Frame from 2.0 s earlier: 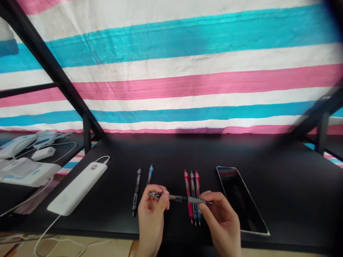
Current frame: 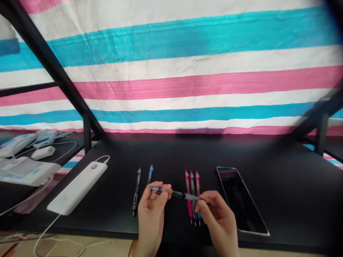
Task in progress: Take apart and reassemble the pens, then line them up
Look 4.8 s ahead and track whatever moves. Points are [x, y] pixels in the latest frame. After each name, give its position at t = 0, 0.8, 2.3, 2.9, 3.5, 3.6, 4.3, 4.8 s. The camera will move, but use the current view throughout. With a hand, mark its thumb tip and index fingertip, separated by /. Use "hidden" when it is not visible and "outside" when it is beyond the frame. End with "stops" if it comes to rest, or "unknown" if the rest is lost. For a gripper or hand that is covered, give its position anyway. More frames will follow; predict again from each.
clear pen with grey grip: [179, 195] [178, 195] [169, 205] [143, 189] [148, 194] [148, 193] [155, 179] [155, 179]
red pen with pink grip: [189, 196] [189, 196] [189, 196] [189, 196] [189, 196] [189, 196] [189, 196] [184, 203]
left hand: [166, 190]/[160, 185] [164, 190]/[158, 182] [165, 180]/[159, 170] [150, 160]/[147, 151] [163, 169]/[160, 160] [163, 172]/[160, 161] [178, 199]/[190, 197] [179, 195]/[186, 199]
right hand: [199, 199]/[199, 202] [197, 201]/[200, 195] [212, 197]/[207, 196] [209, 198]/[206, 199] [207, 198]/[204, 200] [206, 198]/[204, 200] [211, 196]/[208, 200] [211, 195]/[206, 198]

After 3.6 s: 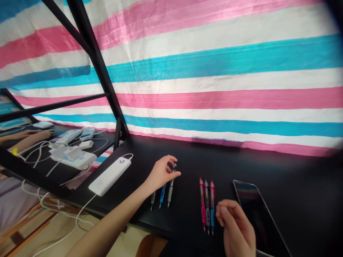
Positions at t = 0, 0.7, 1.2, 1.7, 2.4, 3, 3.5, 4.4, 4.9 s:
clear pen with grey grip: [171, 186] [178, 174] stops
red pen with pink grip: [203, 203] [203, 203] [198, 208] [196, 199] [197, 201] [197, 204] [196, 199] stops
left hand: [180, 174]/[177, 164] [192, 202]/[204, 202] [194, 198]/[200, 203] [186, 195]/[199, 195] [191, 195]/[183, 193] [190, 198]/[183, 195] [187, 194]/[180, 192] stops
right hand: [222, 205]/[219, 207] [226, 204]/[223, 208] [226, 203]/[221, 206] [214, 202]/[210, 203] [220, 205]/[216, 205] [223, 209]/[218, 213] [224, 203]/[217, 207] [222, 201]/[215, 203] [222, 200]/[215, 202]

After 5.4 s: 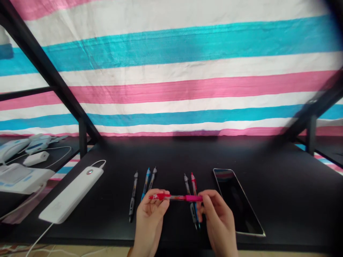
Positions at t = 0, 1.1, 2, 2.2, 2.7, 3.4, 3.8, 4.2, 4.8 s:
left hand: [168, 199]/[161, 193] [164, 198]/[157, 191] [159, 199]/[155, 196] [160, 198]/[155, 196] [165, 199]/[160, 197] [165, 197]/[160, 196] [164, 196]/[159, 193] [163, 195]/[158, 192] [161, 194]/[157, 189]
right hand: [202, 195]/[199, 196] [205, 197]/[203, 196] [221, 197]/[217, 200] [221, 197]/[217, 200] [210, 200]/[208, 202] [209, 197]/[196, 198] [198, 200]/[198, 200] [198, 200]/[197, 204] [195, 203]/[195, 201]

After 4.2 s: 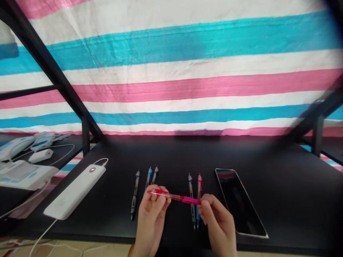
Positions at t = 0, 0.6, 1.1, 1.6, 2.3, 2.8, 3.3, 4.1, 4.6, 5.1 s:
red pen with pink grip: [176, 197] [174, 196] [174, 198] [166, 195] [166, 201] [157, 187] [155, 192] [156, 191] [161, 193] [159, 200]
left hand: [164, 194]/[159, 190] [163, 193]/[159, 188] [163, 193]/[159, 188] [158, 185]/[152, 177] [167, 177]/[159, 167] [164, 166]/[160, 157] [164, 175]/[162, 164] [159, 175]/[162, 168] [165, 184]/[168, 176] [161, 190]/[167, 178]
right hand: [199, 199]/[198, 203] [196, 203]/[197, 201] [197, 201]/[195, 205] [208, 199]/[202, 197] [207, 199]/[202, 200] stops

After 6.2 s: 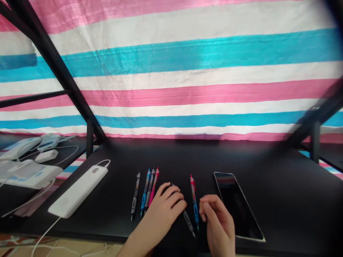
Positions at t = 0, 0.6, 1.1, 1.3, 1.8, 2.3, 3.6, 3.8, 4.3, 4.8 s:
clear pen with grey grip: [183, 211] [177, 198] [182, 204] [179, 206] [177, 203] [178, 208] [177, 203] [177, 203] [174, 203] [176, 210]
left hand: [179, 203]/[187, 208] [166, 199]/[171, 196] [173, 202]/[166, 188] [172, 206]/[167, 194] [171, 201]/[163, 197] [172, 206]/[163, 203] [177, 202]/[173, 200] [178, 202]/[172, 199] [172, 198]/[168, 198] [175, 205]/[174, 208]
right hand: [204, 200]/[200, 202] [197, 200]/[192, 206] [204, 200]/[198, 203] [200, 200]/[196, 206] [197, 203]/[193, 204] [200, 209]/[196, 211] [196, 203]/[193, 203] [195, 203]/[192, 204] [191, 212]/[189, 210] [195, 211]/[186, 219]

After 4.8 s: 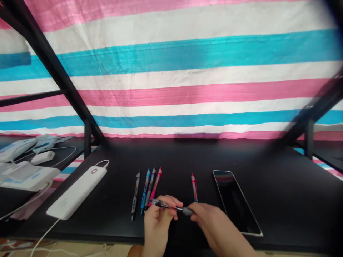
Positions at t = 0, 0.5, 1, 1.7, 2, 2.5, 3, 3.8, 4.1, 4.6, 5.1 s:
clear pen with grey grip: [177, 208] [174, 197] [177, 197] [175, 198] [175, 196] [174, 196] [174, 196] [175, 197] [177, 196] [177, 197] [180, 195]
left hand: [176, 204]/[175, 206] [175, 193]/[169, 195] [175, 197]/[170, 192] [174, 197]/[170, 194] [172, 196]/[169, 193] [172, 196]/[168, 193] [171, 195]/[167, 193] [173, 198]/[169, 194] [173, 197]/[168, 191] [171, 196]/[165, 192] [162, 195]/[160, 191]
right hand: [196, 210]/[187, 218] [193, 199]/[182, 196] [194, 196]/[194, 213] [195, 198]/[192, 205] [196, 198]/[194, 208] [197, 196]/[194, 205] [196, 195]/[192, 197] [196, 197]/[192, 200] [195, 199]/[192, 199] [197, 199]/[197, 197] [213, 196]/[210, 198]

